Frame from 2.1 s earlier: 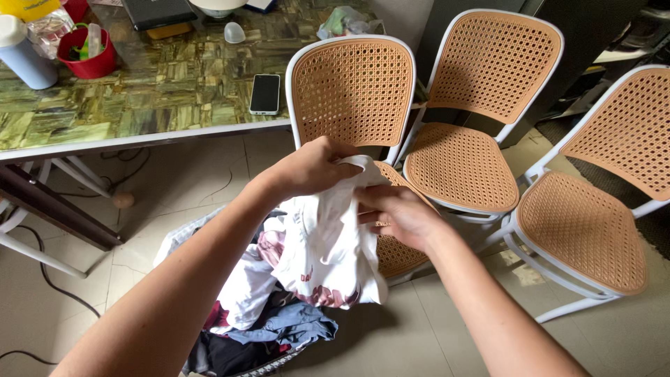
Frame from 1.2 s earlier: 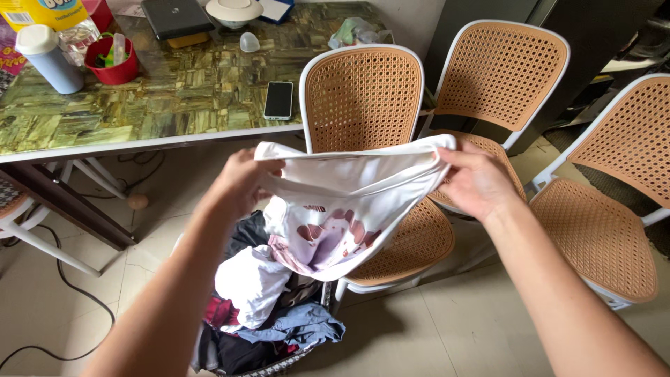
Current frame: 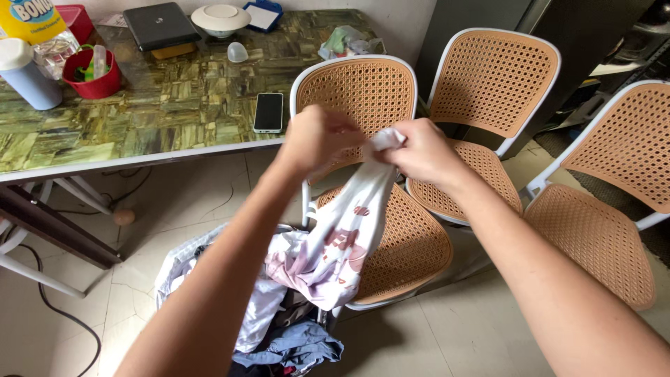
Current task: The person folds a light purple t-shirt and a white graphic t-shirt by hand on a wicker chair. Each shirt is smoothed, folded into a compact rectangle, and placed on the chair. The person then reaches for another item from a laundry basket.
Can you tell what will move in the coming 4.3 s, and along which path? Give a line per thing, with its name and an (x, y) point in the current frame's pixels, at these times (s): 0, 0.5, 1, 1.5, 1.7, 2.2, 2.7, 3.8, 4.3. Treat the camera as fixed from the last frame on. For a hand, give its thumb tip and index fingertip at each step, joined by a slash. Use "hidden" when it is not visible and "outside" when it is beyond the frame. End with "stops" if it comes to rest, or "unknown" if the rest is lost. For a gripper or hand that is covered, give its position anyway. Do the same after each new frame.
white and light purple printed jersey: (340, 232) (378, 176) (386, 161) (378, 208) (371, 232) (374, 237) (368, 229) (381, 185) (385, 250)
left hand: (357, 142)/(355, 134) (309, 236)/(302, 229) (270, 127)/(263, 134) (348, 252)/(343, 250) (339, 276)/(338, 268) (292, 260)/(277, 270) (250, 253)/(247, 263) (223, 181)/(227, 187) (275, 252)/(276, 267)
right hand: (378, 157)/(376, 149) (465, 57)/(466, 50) (545, 96)/(541, 97) (488, 175)/(492, 167) (486, 191)/(490, 179) (501, 191)/(502, 187) (546, 217)/(548, 216) (597, 168)/(587, 163) (559, 210)/(554, 209)

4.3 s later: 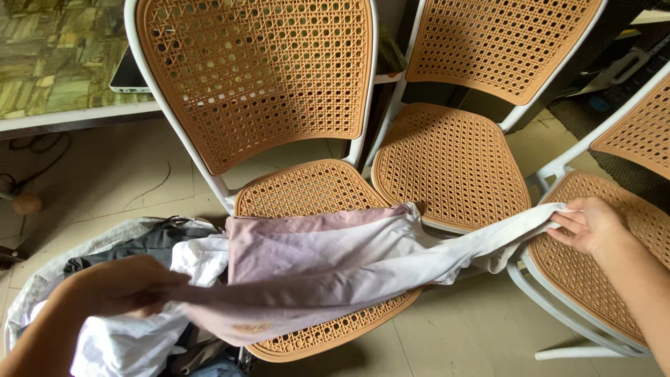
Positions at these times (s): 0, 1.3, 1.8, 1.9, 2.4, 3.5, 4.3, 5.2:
white and light purple printed jersey: (340, 267) (347, 265) (286, 277) (274, 282) (273, 281) (271, 288) (277, 284) (267, 300)
left hand: (181, 276)/(184, 296) (223, 268)/(229, 282) (118, 285)/(124, 288) (119, 290)/(129, 291) (118, 277)/(129, 280) (111, 305)/(118, 312) (130, 289)/(128, 305) (103, 308)/(111, 301)
right hand: (575, 209)/(567, 206) (541, 200)/(534, 202) (480, 198)/(482, 202) (455, 200)/(458, 196) (360, 266)/(349, 258) (386, 240)/(383, 240) (363, 198)/(364, 201) (350, 244)/(341, 238)

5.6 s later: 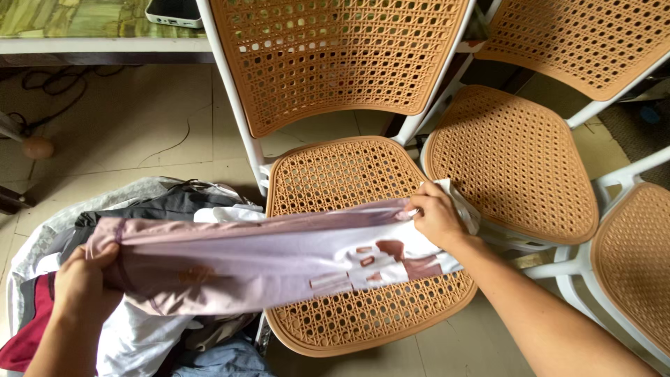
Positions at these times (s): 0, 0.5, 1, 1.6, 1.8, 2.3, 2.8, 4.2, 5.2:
white and light purple printed jersey: (288, 260) (290, 240) (308, 130) (327, 230) (327, 229) (328, 229) (325, 229) (327, 224) (285, 240)
left hand: (107, 247)/(110, 239) (125, 236)/(128, 226) (108, 157)/(94, 156) (158, 247)/(169, 256) (177, 250)/(170, 251) (166, 248)/(174, 249) (169, 241)/(175, 246) (156, 263)/(164, 271) (103, 234)/(115, 240)
right hand: (419, 214)/(407, 211) (444, 217)/(432, 210) (510, 133)/(505, 126) (447, 267)/(442, 259) (437, 274)/(430, 258) (444, 253)/(446, 244) (444, 248)/(458, 244) (430, 258)/(432, 262) (410, 225)/(416, 189)

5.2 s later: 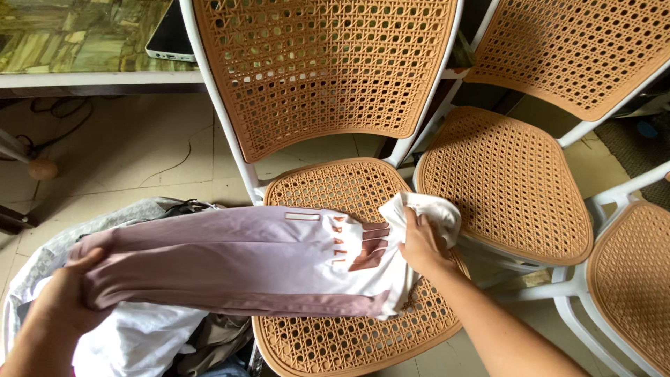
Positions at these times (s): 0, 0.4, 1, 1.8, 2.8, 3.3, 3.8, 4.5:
white and light purple printed jersey: (277, 260) (261, 262) (260, 263) (272, 269) (273, 266) (274, 263) (268, 261) (273, 257)
left hand: (98, 254)/(110, 260) (69, 267)/(84, 267) (62, 280)/(76, 278) (78, 285)/(95, 285) (75, 299)/(90, 295) (72, 286)/(87, 287) (68, 281)/(87, 278) (73, 274)/(88, 271)
right hand: (402, 245)/(408, 209) (430, 208)/(422, 204) (444, 224)/(453, 218) (473, 200)/(492, 188) (471, 234)/(487, 221) (427, 191)/(437, 191) (486, 239)/(481, 227) (369, 252)/(372, 250)

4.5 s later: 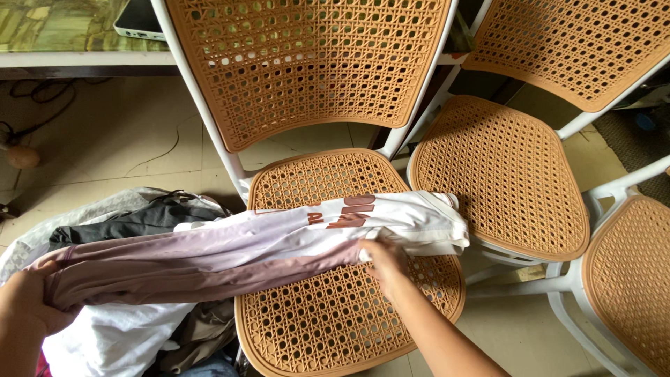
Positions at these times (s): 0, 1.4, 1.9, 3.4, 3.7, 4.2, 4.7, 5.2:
white and light purple printed jersey: (262, 249) (263, 258) (260, 263) (349, 240) (372, 241) (323, 256) (335, 253) (324, 254)
left hand: (52, 265)/(68, 263) (63, 255)/(81, 251) (45, 267)/(60, 262) (189, 267)/(193, 286) (211, 258)/(214, 259) (224, 276)/(201, 235) (282, 209)/(287, 202) (340, 197)/(338, 199)
right hand: (360, 245)/(363, 244) (379, 283)/(385, 273) (394, 287)/(410, 291) (544, 194)/(556, 187) (572, 173)/(591, 162) (322, 242)/(331, 207) (438, 275)/(436, 242) (419, 251)/(421, 259)

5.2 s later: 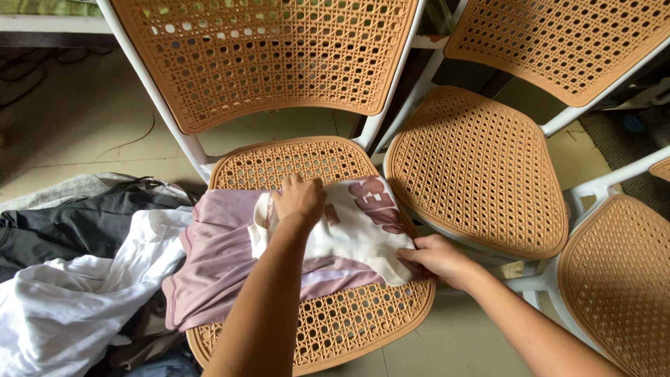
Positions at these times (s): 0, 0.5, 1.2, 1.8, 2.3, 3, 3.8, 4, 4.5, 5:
white and light purple printed jersey: (298, 249) (303, 249) (312, 260) (303, 264) (270, 269) (277, 271) (293, 278) (286, 276) (279, 261) (301, 252)
left hand: (318, 189)/(317, 191) (334, 279)/(348, 240) (350, 315)/(351, 309) (272, 197)/(277, 215) (230, 210)/(223, 212) (279, 200)/(292, 177) (270, 239)/(255, 227) (265, 243)/(250, 222) (236, 242)/(237, 235) (245, 232)/(250, 231)
right hand: (399, 248)/(401, 257) (399, 271)/(403, 262) (433, 270)/(438, 267) (389, 242)/(389, 214) (236, 344)/(240, 317) (335, 303)/(345, 299) (325, 289)/(342, 304) (304, 314)/(325, 319) (320, 282)/(323, 280) (347, 255)/(342, 262)

